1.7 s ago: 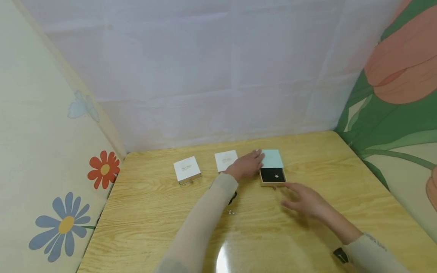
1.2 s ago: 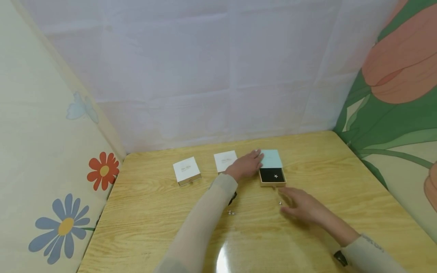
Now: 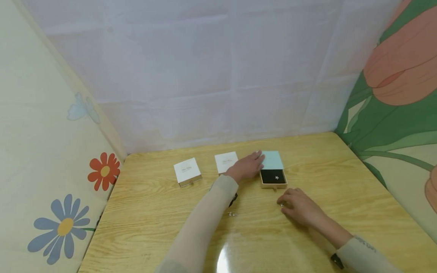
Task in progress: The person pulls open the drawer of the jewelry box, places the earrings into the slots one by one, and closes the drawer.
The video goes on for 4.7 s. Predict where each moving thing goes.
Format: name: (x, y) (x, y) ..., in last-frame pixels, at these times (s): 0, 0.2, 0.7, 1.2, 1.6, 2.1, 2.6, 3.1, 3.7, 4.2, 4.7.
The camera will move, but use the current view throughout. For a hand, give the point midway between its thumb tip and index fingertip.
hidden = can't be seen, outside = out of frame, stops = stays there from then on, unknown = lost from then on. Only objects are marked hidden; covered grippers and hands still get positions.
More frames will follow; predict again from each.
right hand: (284, 210) (284, 209) (285, 211) (285, 210) (283, 210) (281, 207) (280, 196) (277, 190) (275, 184) (275, 181) (274, 180)

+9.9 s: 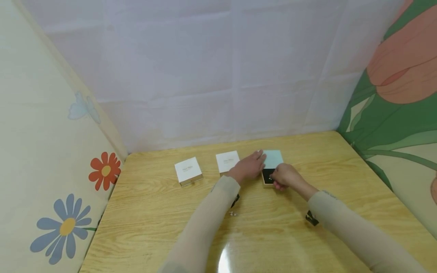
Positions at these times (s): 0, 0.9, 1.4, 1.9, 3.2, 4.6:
right hand: (276, 181) (278, 175) (281, 174) (281, 181) (279, 191) (277, 190)

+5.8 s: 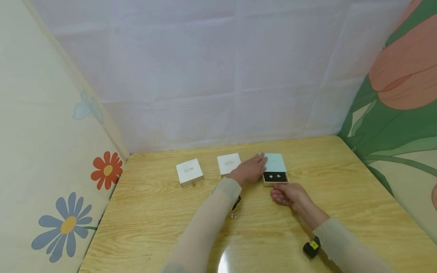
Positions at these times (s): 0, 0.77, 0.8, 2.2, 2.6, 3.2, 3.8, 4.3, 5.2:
right hand: (278, 188) (277, 184) (277, 184) (276, 180) (275, 180) (275, 178) (274, 177) (275, 177) (267, 183)

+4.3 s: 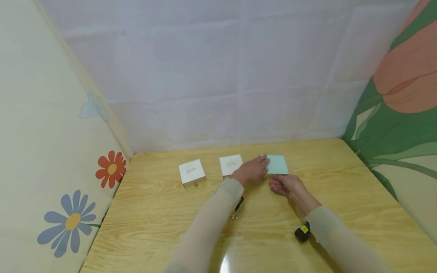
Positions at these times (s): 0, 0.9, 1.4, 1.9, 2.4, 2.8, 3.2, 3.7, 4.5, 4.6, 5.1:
black-lined drawer of white jewelry box: (227, 176) (227, 176) (227, 176) (227, 176) (227, 176) (227, 176) (227, 176) (227, 176) (239, 175) stops
left hand: (273, 165) (270, 162) (253, 161) (241, 161) (237, 161) stops
right hand: (277, 179) (268, 185) (260, 183) (248, 184) (243, 183) (241, 183) (237, 182) stops

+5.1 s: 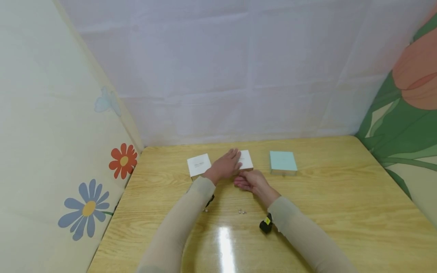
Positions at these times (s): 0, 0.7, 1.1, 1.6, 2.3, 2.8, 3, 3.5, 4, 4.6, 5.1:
right hand: (243, 174) (244, 175) (244, 175) (244, 177) (245, 179) (245, 184) (246, 184) (246, 187) (247, 189) (247, 192) (247, 193)

